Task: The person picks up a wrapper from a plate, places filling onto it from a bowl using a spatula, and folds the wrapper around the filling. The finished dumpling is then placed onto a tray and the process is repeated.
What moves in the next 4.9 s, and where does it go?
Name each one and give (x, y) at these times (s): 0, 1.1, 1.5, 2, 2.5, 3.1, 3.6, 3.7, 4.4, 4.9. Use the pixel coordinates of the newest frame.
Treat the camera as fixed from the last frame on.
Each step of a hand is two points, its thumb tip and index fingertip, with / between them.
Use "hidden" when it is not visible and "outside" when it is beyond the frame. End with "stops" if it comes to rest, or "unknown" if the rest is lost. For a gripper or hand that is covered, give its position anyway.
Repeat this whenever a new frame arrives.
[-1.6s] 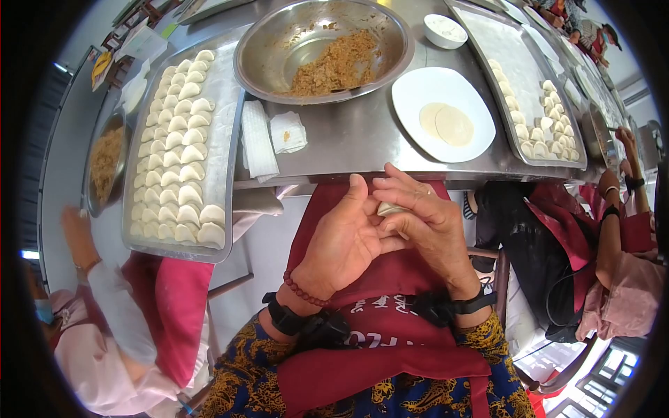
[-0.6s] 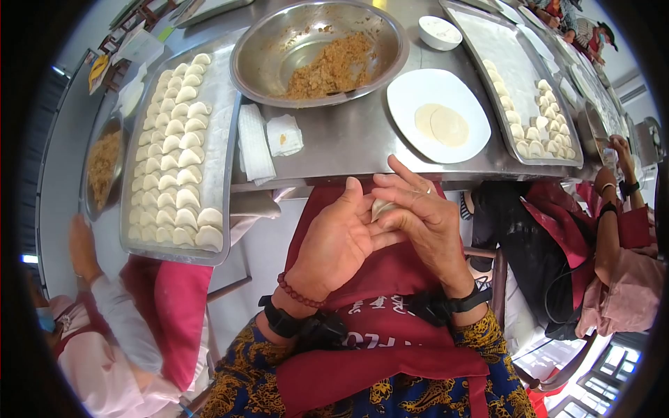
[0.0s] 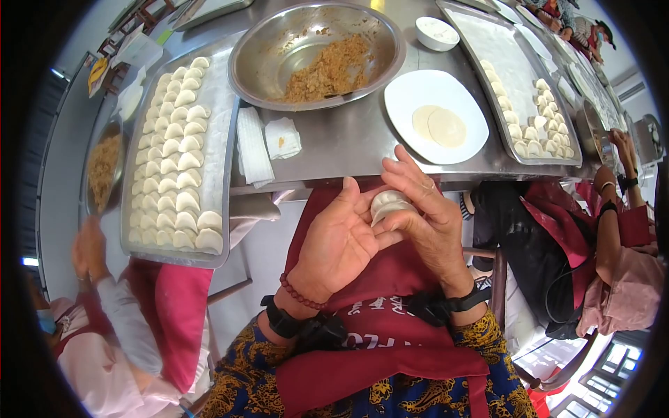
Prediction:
crescent-shaped dumpling: (389, 205) (379, 205) (381, 204) (371, 196) (375, 206) (375, 193) (441, 161) (474, 140) (523, 119) (523, 124)
left hand: (344, 177)/(394, 184) (347, 181)/(384, 175) (349, 182)/(391, 175) (333, 176)/(375, 170) (336, 174)/(385, 181) (349, 156)/(398, 175) (372, 124)/(405, 147) (363, 116)/(387, 134) (363, 114)/(368, 116) (360, 115)/(368, 117)
right hand: (386, 205)/(377, 192) (381, 211)/(380, 176) (385, 212)/(381, 196) (389, 205)/(400, 187) (373, 225)/(366, 206) (390, 206)/(387, 194) (460, 156)/(454, 147) (491, 138)/(484, 131) (526, 114)/(524, 110) (530, 128)/(523, 116)

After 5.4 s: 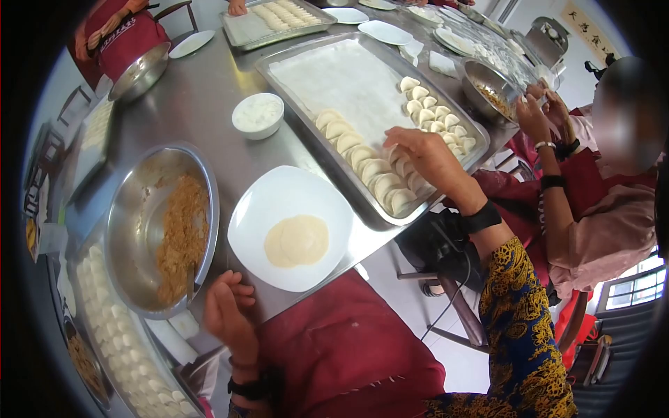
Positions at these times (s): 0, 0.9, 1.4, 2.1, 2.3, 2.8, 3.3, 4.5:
round dumpling wrapper: (279, 245) (279, 245) (279, 245) (279, 245) (279, 245) (279, 245) (279, 245) (265, 324)
round dumpling wrapper: (304, 239) (304, 239) (304, 239) (304, 239) (304, 239) (304, 239) (296, 239) (283, 327)
left hand: (221, 285)/(230, 273) (221, 283)/(231, 274) (224, 283)/(234, 273) (224, 279)/(235, 272) (225, 276)/(235, 270) (225, 283)/(234, 276) (225, 282)/(235, 279) (244, 327)/(262, 303)
right hand: (404, 151)/(391, 146) (428, 145)/(415, 144) (437, 151)/(416, 148) (440, 156)/(416, 149) (429, 143)/(410, 134) (295, 263)/(291, 250) (300, 254)/(298, 236) (284, 322)/(265, 299)

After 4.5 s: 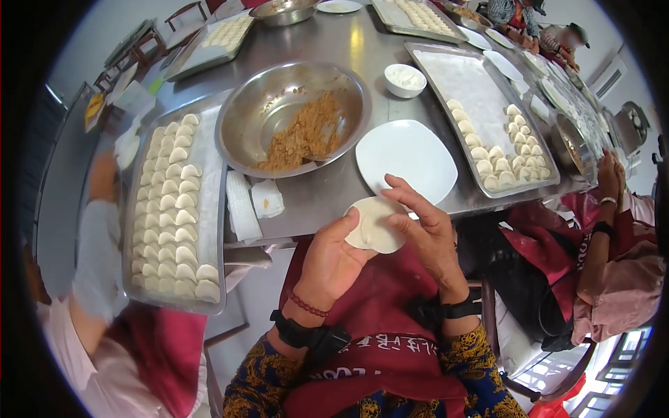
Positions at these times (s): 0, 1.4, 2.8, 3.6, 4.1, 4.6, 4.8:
round dumpling wrapper: (362, 224) (345, 227) (294, 207) (278, 200) (272, 205) (273, 217) (274, 220)
round dumpling wrapper: (384, 226) (420, 175) (396, 200) stops
flat metal spatula: (317, 160) (317, 160) (324, 131) (314, 150) (311, 167) (295, 229) (303, 233)
left hand: (351, 210)/(372, 201) (329, 214)/(348, 208) (266, 195)/(290, 185) (246, 185)/(270, 169) (237, 191)/(263, 174) (238, 205)/(261, 193) (239, 208)/(263, 197)
right hand: (395, 215)/(390, 189) (430, 171)/(428, 166) (328, 129)/(326, 126) (314, 142)/(309, 145) (340, 148)/(327, 148) (317, 265)/(306, 254) (332, 273)/(323, 263)

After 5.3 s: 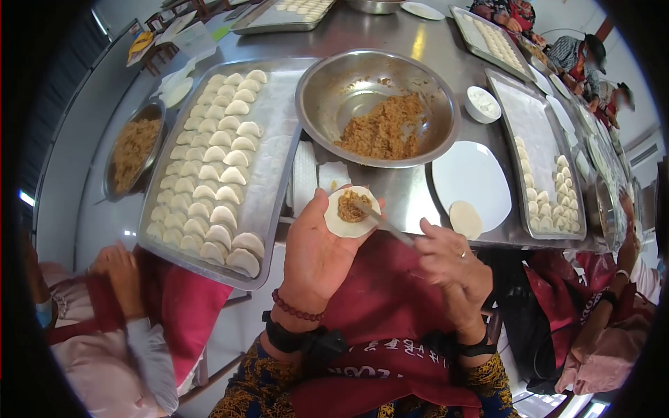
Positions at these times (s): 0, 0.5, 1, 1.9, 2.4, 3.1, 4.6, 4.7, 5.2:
round dumpling wrapper: (351, 212) (357, 218) (363, 218) (363, 219) (361, 216) (357, 214) (404, 246) (406, 250) (408, 260)
flat metal spatula: (389, 227) (413, 213) (409, 217) (399, 234) (396, 231) (412, 169) (402, 157) stops
left hand: (318, 191)/(347, 186) (323, 193)/(358, 189) (330, 195)/(363, 191) (327, 194)/(361, 193) (324, 193)/(359, 190) (321, 191)/(351, 188) (372, 218)/(409, 220) (385, 223)/(417, 224) (432, 264)/(429, 238)
right hand: (426, 269)/(420, 265) (451, 230)/(441, 218) (456, 242)/(449, 229) (418, 283)/(416, 282) (416, 276)/(414, 274) (430, 205)/(428, 192) (419, 261)/(419, 257) (419, 262)/(420, 257) (424, 256)/(421, 247)

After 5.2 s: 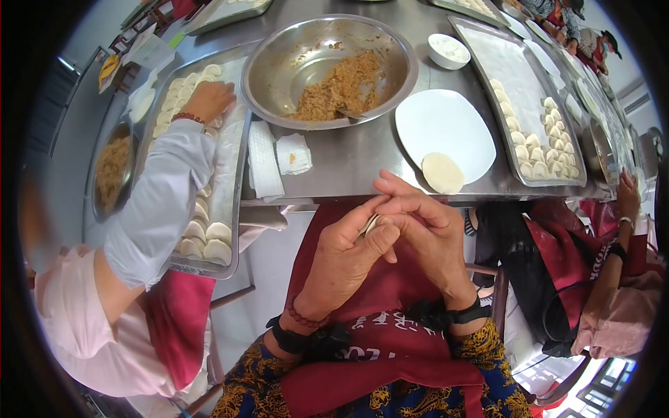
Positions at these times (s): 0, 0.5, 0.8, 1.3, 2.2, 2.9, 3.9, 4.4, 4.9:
round dumpling wrapper: (370, 225) (365, 207) (371, 206) (375, 209) (375, 217) (384, 226) (366, 236) (369, 225) (364, 227)
left hand: (395, 226)/(393, 196) (352, 208)/(367, 178) (349, 211)/(362, 179) (362, 216)/(374, 184) (382, 224)/(380, 178) (368, 215)/(386, 189) (338, 192)/(382, 204) (325, 191)/(374, 198) (335, 189)/(382, 201)
right hand: (389, 217)/(384, 208) (391, 202)/(392, 169) (391, 206)/(369, 186) (393, 204)/(384, 195) (400, 202)/(393, 199) (390, 231)/(380, 211) (375, 240)/(372, 226) (374, 230)/(370, 220) (376, 233)/(372, 218)

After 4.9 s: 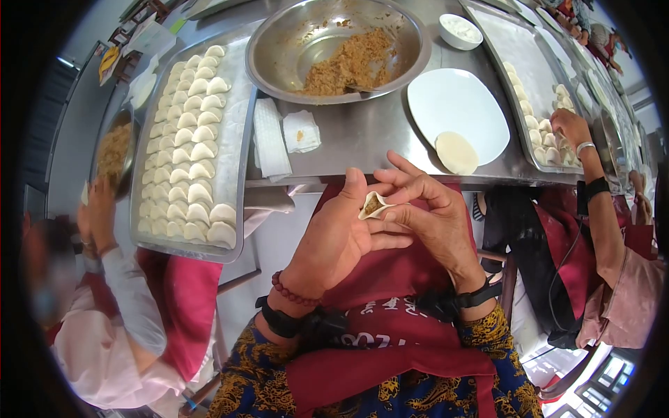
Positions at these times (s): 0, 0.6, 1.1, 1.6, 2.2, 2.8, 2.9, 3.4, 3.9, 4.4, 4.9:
round dumpling wrapper: (377, 207) (387, 209) (387, 204) (394, 205) (400, 215) (398, 206) (397, 205) (398, 208) (405, 228) (402, 219) (404, 217)
left hand: (347, 165)/(395, 180) (349, 167)/(406, 185) (360, 176)/(395, 181) (374, 178)/(402, 181) (359, 165)/(404, 180) (361, 172)/(399, 176) (364, 174)/(401, 175) (372, 175)/(407, 178) (359, 170)/(408, 180) (351, 170)/(408, 182) (351, 171)/(408, 184)
right hand: (389, 213)/(385, 197) (397, 210)/(392, 200) (392, 206)/(390, 195) (390, 209)/(391, 189) (391, 215)/(384, 196) (398, 203)/(393, 189) (397, 205)/(392, 193) (391, 213)/(389, 176) (389, 223)/(384, 208) (391, 221)/(384, 206) (395, 218)/(388, 201)

